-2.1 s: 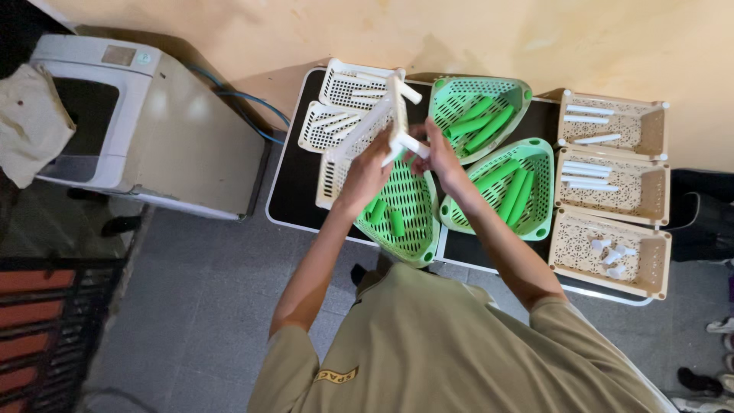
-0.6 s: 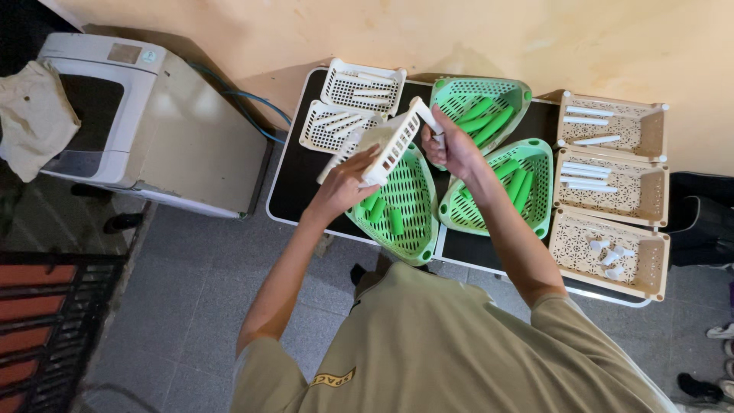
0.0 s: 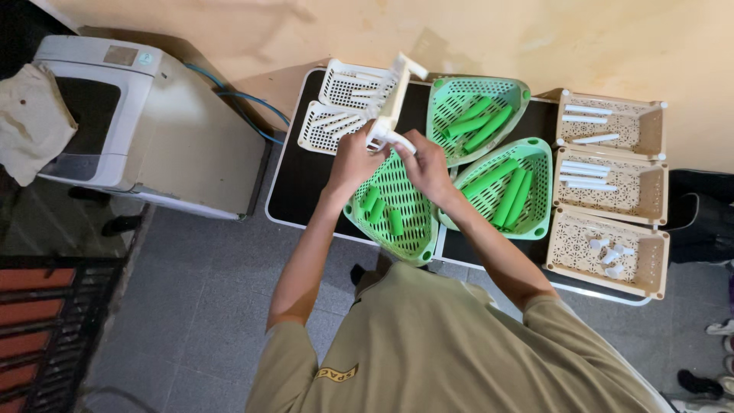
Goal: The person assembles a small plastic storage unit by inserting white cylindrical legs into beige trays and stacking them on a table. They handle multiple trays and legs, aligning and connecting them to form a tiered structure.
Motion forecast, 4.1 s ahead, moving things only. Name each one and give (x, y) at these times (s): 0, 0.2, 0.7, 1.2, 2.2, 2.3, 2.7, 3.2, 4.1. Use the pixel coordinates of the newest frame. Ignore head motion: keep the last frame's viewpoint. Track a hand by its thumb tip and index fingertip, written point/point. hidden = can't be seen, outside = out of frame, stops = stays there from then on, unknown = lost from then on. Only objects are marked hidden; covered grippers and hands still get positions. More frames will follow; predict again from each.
white lattice tray: (388, 106) (351, 77) (378, 137) (378, 151) (383, 143) (379, 150) (370, 152) (369, 155) (357, 148)
short cream tube leg: (427, 165) (428, 180) (454, 141) (389, 138) (384, 117) (384, 139) (361, 182) (355, 196) (324, 163)
short cream tube leg: (400, 141) (414, 154) (447, 115) (433, 128) (405, 153) (400, 173) (392, 179) (390, 184) (324, 192)
short cream tube leg: (415, 68) (382, 28) (422, 83) hidden hidden hidden (435, 171) (445, 160) (464, 140)
left hand: (388, 148)/(383, 124) (360, 143)/(356, 111) (374, 208)/(376, 183) (373, 208)/(390, 197) (324, 162)/(320, 152) (316, 165)/(313, 151) (314, 169)/(312, 156) (313, 171)/(312, 159) (302, 168)/(299, 154)
right hand: (400, 147)/(402, 149) (423, 148)/(408, 168) (453, 112)/(441, 107) (380, 137)/(373, 129) (470, 136)/(445, 139) (457, 143)/(444, 157) (443, 159)/(443, 168) (439, 156)/(442, 167) (476, 139)/(466, 139)

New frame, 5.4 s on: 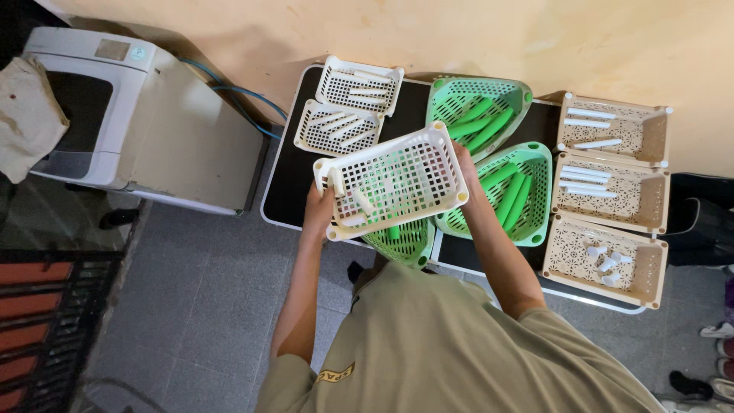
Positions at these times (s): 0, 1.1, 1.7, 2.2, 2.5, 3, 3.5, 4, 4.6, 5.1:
white lattice tray: (391, 181) (355, 215) (295, 211) (287, 202) (301, 190) (321, 192) stops
beige perforated tray: (604, 262) (604, 262) (604, 262) (604, 262) (604, 262) (604, 262) (604, 262) (604, 262) (621, 270) (609, 276)
short cream tube leg: (353, 220) (321, 248) hidden hidden hidden hidden hidden hidden hidden hidden
left hand: (333, 187)/(333, 172) (305, 215)/(305, 205) (252, 216)/(254, 214) (243, 201)/(248, 195) (260, 186)/(256, 186) (296, 208)/(283, 196) (450, 310)/(459, 303) (494, 315)/(497, 310) (546, 306)/(545, 296) (580, 288)/(569, 282)
right hand: (444, 142)/(433, 143) (400, 210)/(408, 203) (325, 216)/(328, 219) (340, 254)/(338, 254) (382, 286)/(376, 280) (432, 322)/(424, 311) (506, 359)/(495, 349) (603, 328)/(594, 320) (675, 306)/outside (700, 302)/(711, 303)

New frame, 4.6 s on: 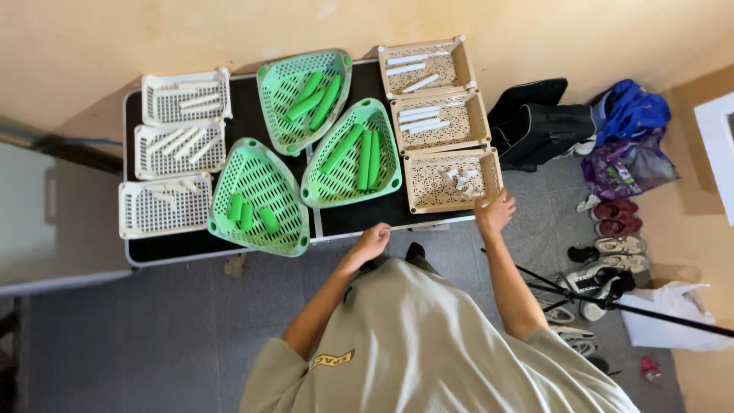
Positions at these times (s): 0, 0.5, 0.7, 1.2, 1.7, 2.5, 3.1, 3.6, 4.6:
beige perforated tray: (453, 180) (446, 189) (451, 192) (402, 148) (337, 154) (307, 107) (313, 105) (405, 171) (442, 181)
small white flared foot: hidden hidden hidden hidden (380, 156) (344, 120) (337, 122) hidden hidden
small white flared foot: hidden hidden hidden hidden (375, 139) (341, 106) (342, 104) hidden hidden
small white flared foot: hidden hidden hidden hidden (358, 140) (298, 107) (295, 97) hidden hidden
small white flared foot: hidden hidden hidden hidden (367, 159) (328, 124) (313, 125) hidden hidden
left hand: (394, 230)/(393, 222) (417, 205)/(411, 204) (419, 213)/(413, 211) (354, 180)/(349, 169) (276, 187)/(274, 174) (240, 128)/(254, 122) (253, 125)/(261, 122) (304, 190)/(309, 184) (287, 215)/(296, 212)
right hand: (476, 191)/(511, 178) (479, 180)/(490, 178) (493, 187)/(498, 183) (468, 154)/(470, 150) (396, 151)/(400, 146) (351, 124)/(357, 114) (362, 124)/(368, 107) (448, 183)/(445, 182) (470, 181)/(491, 183)

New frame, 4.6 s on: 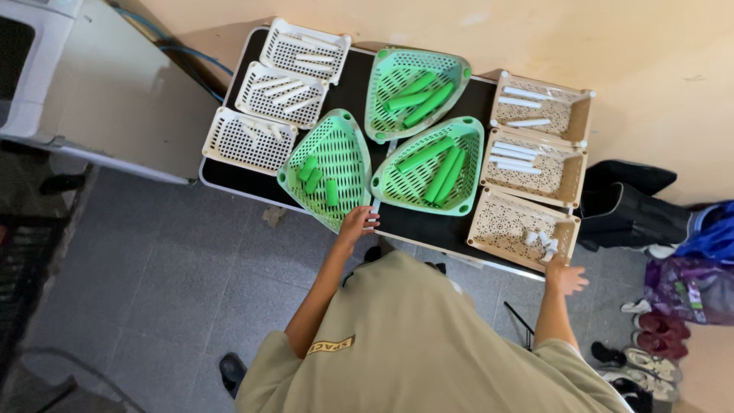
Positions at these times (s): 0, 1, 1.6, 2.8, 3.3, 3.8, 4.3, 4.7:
beige perforated tray: (523, 231) (534, 235) (534, 235) (535, 230) (544, 241) (428, 147) (379, 147) (386, 129)
small white flared foot: hidden hidden hidden hidden (572, 276) (447, 171) (394, 164) (407, 152)
small white flared foot: hidden hidden hidden hidden (582, 266) (443, 160) (388, 134) (407, 124)
small white flared foot: hidden hidden hidden hidden (558, 252) (459, 201) (369, 155) (359, 137)
small white flared foot: hidden hidden hidden hidden (526, 245) (407, 167) (361, 167) (369, 153)
left hand: (366, 209)/(373, 209) (330, 190)/(336, 188) (424, 146)/(428, 148) (466, 134)/(471, 138) (377, 154)/(385, 155) (370, 151)/(373, 145) (323, 150)/(329, 149) (328, 133)/(335, 134)
right hand: (561, 247)/(582, 257) (393, 214)/(395, 198) (525, 227)/(539, 216) (579, 239)/(595, 242) (584, 269)/(593, 275) (483, 174)/(489, 173) (410, 166)/(406, 150) (404, 154)/(402, 148)

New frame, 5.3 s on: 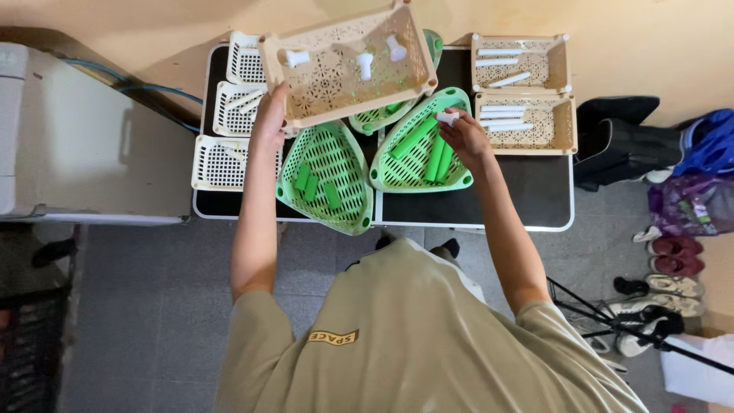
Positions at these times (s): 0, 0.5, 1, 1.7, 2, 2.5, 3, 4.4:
beige perforated tray: (346, 65) (356, 78) (381, 113) (422, 154) (435, 155) (414, 145) (407, 133) (341, 106)
small white flared foot: (448, 117) (451, 110) (499, 116) hidden hidden hidden hidden hidden
small white flared foot: (396, 48) (392, 56) (367, 99) (396, 140) (385, 141) (476, 89) hidden hidden
small white flared foot: (365, 65) (373, 75) (342, 125) (397, 119) (422, 116) (466, 112) hidden hidden
small white flared foot: (297, 57) (310, 87) (347, 159) (371, 163) (373, 165) (377, 168) (372, 136) (455, 122)
left hand: (283, 84)/(292, 83) (300, 111)/(308, 109) (320, 141)/(321, 136) (362, 159)/(370, 161) (376, 154)/(380, 160) (362, 158)/(365, 161) (353, 151)/(354, 150) (332, 156)/(337, 158)
right hand: (454, 116)/(448, 111) (465, 104)/(452, 100) (509, 103)/(499, 102) (393, 150)/(405, 136) (387, 156)/(390, 139) (476, 95)/(466, 88) (501, 112)/(500, 122) (466, 120)/(458, 115)

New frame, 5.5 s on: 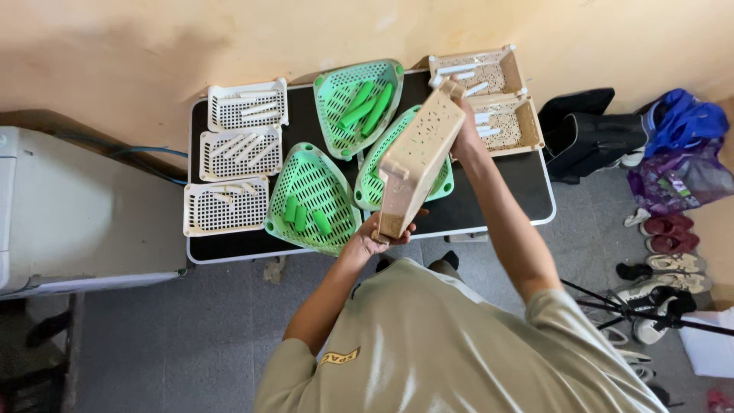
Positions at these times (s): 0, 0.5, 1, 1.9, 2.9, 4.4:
beige perforated tray: (419, 158) (386, 156) (375, 164) (376, 159) (358, 155) (391, 155)
small white flared foot: hidden hidden (426, 98) (419, 97) (387, 94) (433, 95)
left hand: (394, 207)/(421, 209) (370, 169)/(349, 140) (361, 152)/(352, 150) (365, 145)/(354, 139) (340, 145)/(333, 143) (384, 136)/(366, 130)
right hand: (458, 88)/(439, 95) (441, 105)/(432, 100) (416, 101)/(421, 93) (409, 100)/(415, 92) (460, 123)/(456, 117) (381, 107)/(387, 87)

